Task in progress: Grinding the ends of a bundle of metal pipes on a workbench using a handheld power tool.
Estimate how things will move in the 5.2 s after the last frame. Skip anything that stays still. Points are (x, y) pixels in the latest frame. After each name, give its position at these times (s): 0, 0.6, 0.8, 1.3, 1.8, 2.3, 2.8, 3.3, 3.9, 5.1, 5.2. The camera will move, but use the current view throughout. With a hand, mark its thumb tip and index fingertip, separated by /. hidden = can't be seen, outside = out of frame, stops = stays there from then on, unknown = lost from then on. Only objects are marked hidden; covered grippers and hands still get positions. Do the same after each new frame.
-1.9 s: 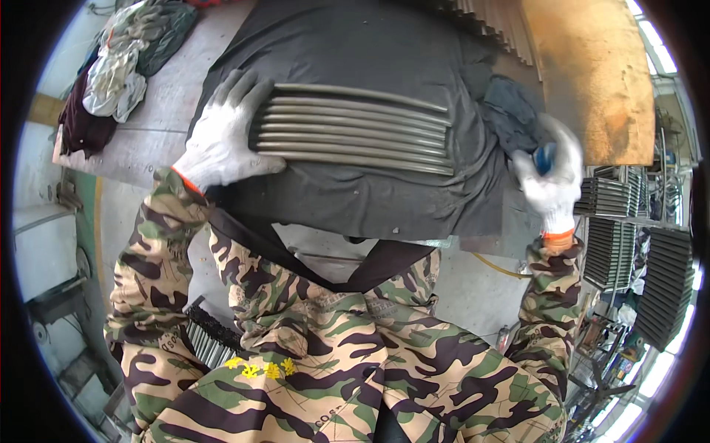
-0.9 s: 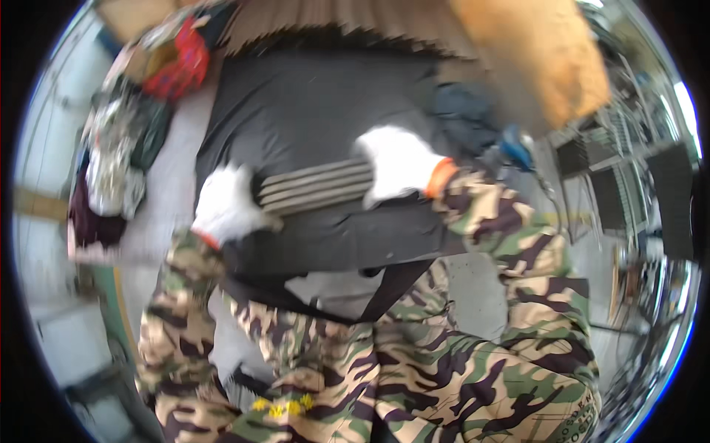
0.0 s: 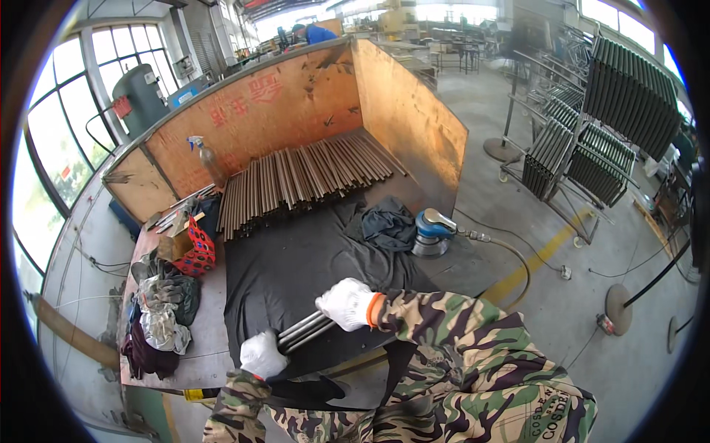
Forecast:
bundle of metal pipes: (304, 330) (269, 289) (273, 272) (365, 216) (325, 227) (306, 290) (304, 288) stops
blue pneumatic orbital sander: (433, 231) (433, 231) (433, 231) (433, 231) (433, 231) (433, 231) (433, 231) (433, 231) (433, 231) (449, 213) (413, 230)
left hand: (287, 356)/(272, 343) (231, 275)/(230, 258) (258, 286)/(254, 261) (307, 338)/(276, 312) (312, 311)/(278, 280) (258, 323)/(255, 314) (267, 321)/(259, 301) (284, 310)/(255, 278) (283, 324)/(253, 281) (285, 314)/(256, 278) (284, 304)/(256, 278)
right hand: (338, 313)/(331, 306) (289, 305)/(277, 279) (287, 284)/(280, 254) (351, 247)/(343, 226) (318, 239)/(309, 230) (293, 283)/(289, 284) (341, 271)/(336, 238) (341, 276)/(332, 237) (349, 251)/(337, 231) (449, 214)/(441, 188) (415, 231)/(406, 205)

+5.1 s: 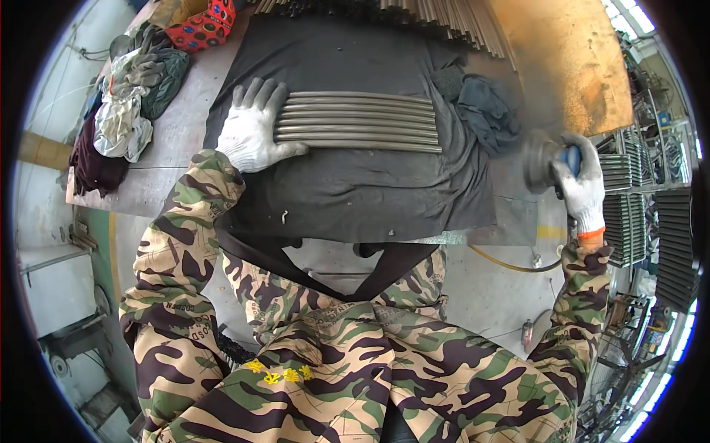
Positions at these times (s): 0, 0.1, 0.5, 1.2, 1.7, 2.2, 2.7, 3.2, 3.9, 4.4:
blue pneumatic orbital sander: (554, 162) (522, 149) (432, 120) (422, 110) (425, 112) (431, 109) (420, 112) (424, 115) (404, 119) (399, 118)
left hand: (294, 146)/(278, 85) (299, 133)/(278, 85) (322, 109)/(297, 78) (319, 103)/(294, 72) (315, 115)/(292, 82) (316, 117)/(292, 86) (323, 109)/(298, 79) (326, 98)/(293, 69) (329, 95)/(298, 67) (336, 99)/(307, 68)
right hand: (551, 162)/(560, 133) (521, 152)/(530, 120) (428, 114)/(432, 88) (420, 109)/(423, 79) (423, 110)/(425, 85) (427, 105)/(430, 82) (419, 116)/(417, 88) (427, 118)/(423, 90) (403, 114)/(398, 86) (398, 109)/(395, 83)

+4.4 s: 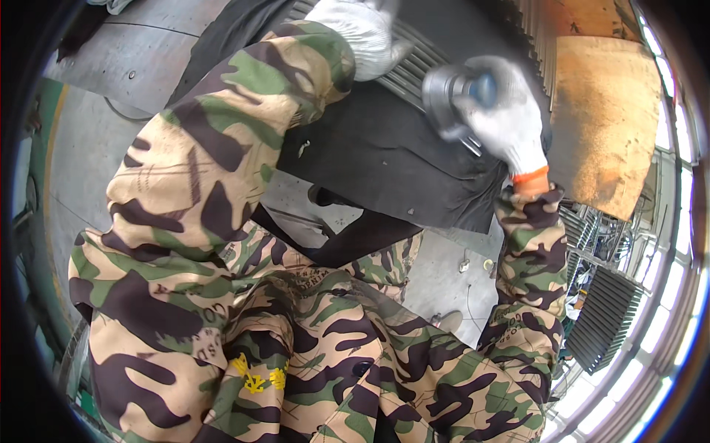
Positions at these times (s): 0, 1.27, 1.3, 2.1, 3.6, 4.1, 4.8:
bundle of metal pipes: (404, 64) (393, 65) (396, 64) (389, 64) (388, 66) (394, 64) (388, 61)
blue pneumatic orbital sander: (459, 97) (471, 100) (467, 107) (467, 98) (455, 82) (455, 85) (468, 103)
left hand: (400, 39)/outside (392, 33)/outside (389, 35)/outside (366, 39)/outside (379, 45)/(373, 6) (385, 43)/(379, 5) (376, 34)/outside
right hand: (464, 88)/(475, 63) (479, 94)/(488, 72) (476, 97)/(484, 74) (480, 90)/(479, 70) (459, 67)/(467, 62) (464, 75)/(472, 63) (477, 99)/(484, 85)

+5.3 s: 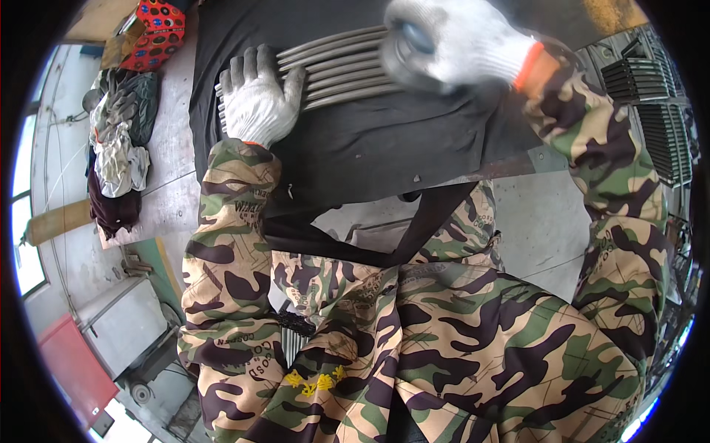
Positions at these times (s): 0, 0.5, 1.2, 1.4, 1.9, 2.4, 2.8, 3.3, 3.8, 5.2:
blue pneumatic orbital sander: (413, 52) (408, 36) (392, 48) (387, 57) (378, 54) (379, 51) (380, 69) (384, 49) (413, 48) (383, 81)
left hand: (299, 69)/(270, 47) (303, 66)/(274, 46) (311, 53)/(277, 35) (311, 50)/(276, 39) (315, 57)/(284, 46) (317, 48)/(280, 34) (317, 47)/(281, 34) (310, 49)/(277, 36) (300, 58)/(274, 41) (307, 78)/(276, 56)
right hand: (414, 44)/(410, 22) (403, 31)/(400, 13) (385, 43)/(373, 21) (381, 46)/(366, 21) (375, 51)/(356, 25) (382, 49)/(365, 23) (375, 55)/(358, 30) (384, 43)/(375, 16) (409, 46)/(401, 21) (374, 66)/(366, 45)

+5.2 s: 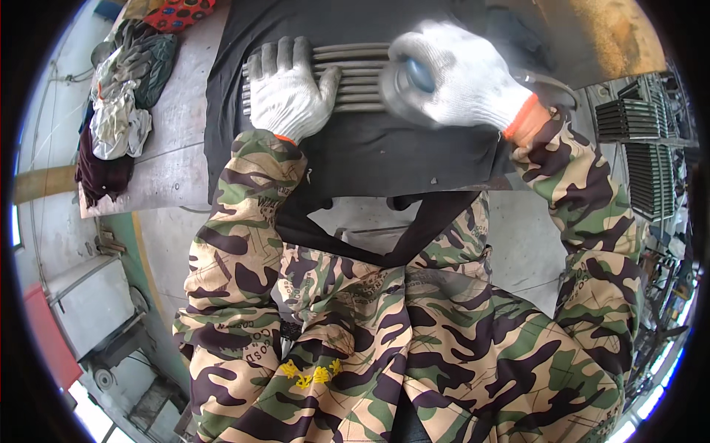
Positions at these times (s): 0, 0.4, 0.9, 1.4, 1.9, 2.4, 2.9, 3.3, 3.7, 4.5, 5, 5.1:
bundle of metal pipes: (357, 78) (361, 74) (369, 73) (358, 79) (365, 78) (357, 88) (363, 88) (365, 82) (370, 84) stops
blue pneumatic orbital sander: (412, 85) (408, 64) (408, 76) (404, 78) (445, 83) (431, 67) (424, 55) (412, 53) (416, 67) (422, 62) (416, 62) (422, 67)
left hand: (330, 68)/(301, 40) (336, 63)/(308, 39) (340, 60)/(318, 38) (333, 65)/(314, 39) (325, 50)/(301, 32) (314, 64)/(294, 45) (325, 61)/(303, 43) (328, 49)/(306, 31) (333, 51)/(310, 31) (361, 56)/(347, 30) (358, 56)/(347, 30) (363, 63)/(352, 33)
right hand: (406, 70)/(401, 48) (402, 56)/(397, 33) (398, 65)/(392, 43) (404, 62)/(403, 37) (443, 73)/(437, 43) (436, 53)/(439, 39) (425, 48)/(415, 24) (411, 46)/(402, 22) (414, 57)/(406, 33) (418, 52)/(413, 31) (412, 49)/(407, 28) (416, 57)/(412, 33)

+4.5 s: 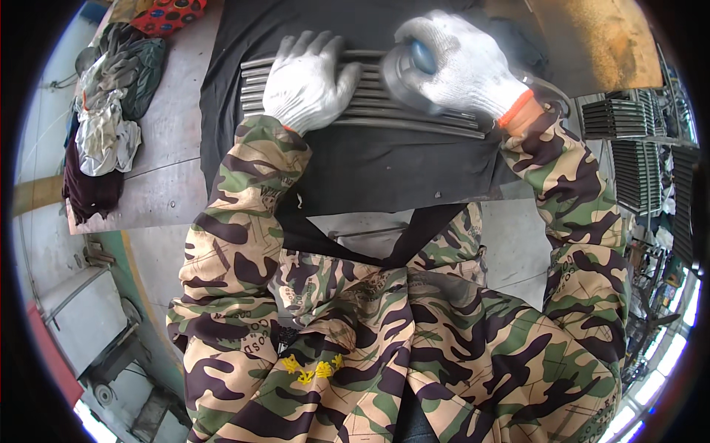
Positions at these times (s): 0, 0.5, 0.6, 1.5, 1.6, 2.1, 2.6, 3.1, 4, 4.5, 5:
bundle of metal pipes: (364, 90) (360, 88) (364, 90) (354, 86) (361, 83) (357, 91) (351, 90) (346, 96) (357, 112) (358, 107) (356, 102)
blue pneumatic orbital sander: (414, 71) (407, 71) (413, 76) (422, 99) (432, 86) (437, 93) (443, 110) (429, 78) (431, 91) (436, 99) (404, 83)
left hand: (352, 64)/(336, 37) (348, 64)/(336, 37) (353, 71)/(341, 40) (350, 80)/(324, 37) (353, 76)/(325, 37) (348, 86)/(319, 51) (338, 83)/(307, 43) (337, 87)/(308, 47) (353, 104)/(325, 61) (357, 99)/(329, 58) (345, 81)/(317, 43)
right hand: (410, 61)/(405, 39) (404, 58)/(399, 36) (408, 66)/(404, 41) (424, 82)/(419, 61) (427, 78)/(421, 56) (433, 82)/(427, 63) (440, 98)/(433, 77) (430, 74)/(431, 59) (431, 77)/(432, 56) (436, 90)/(431, 65) (402, 74)/(396, 52)

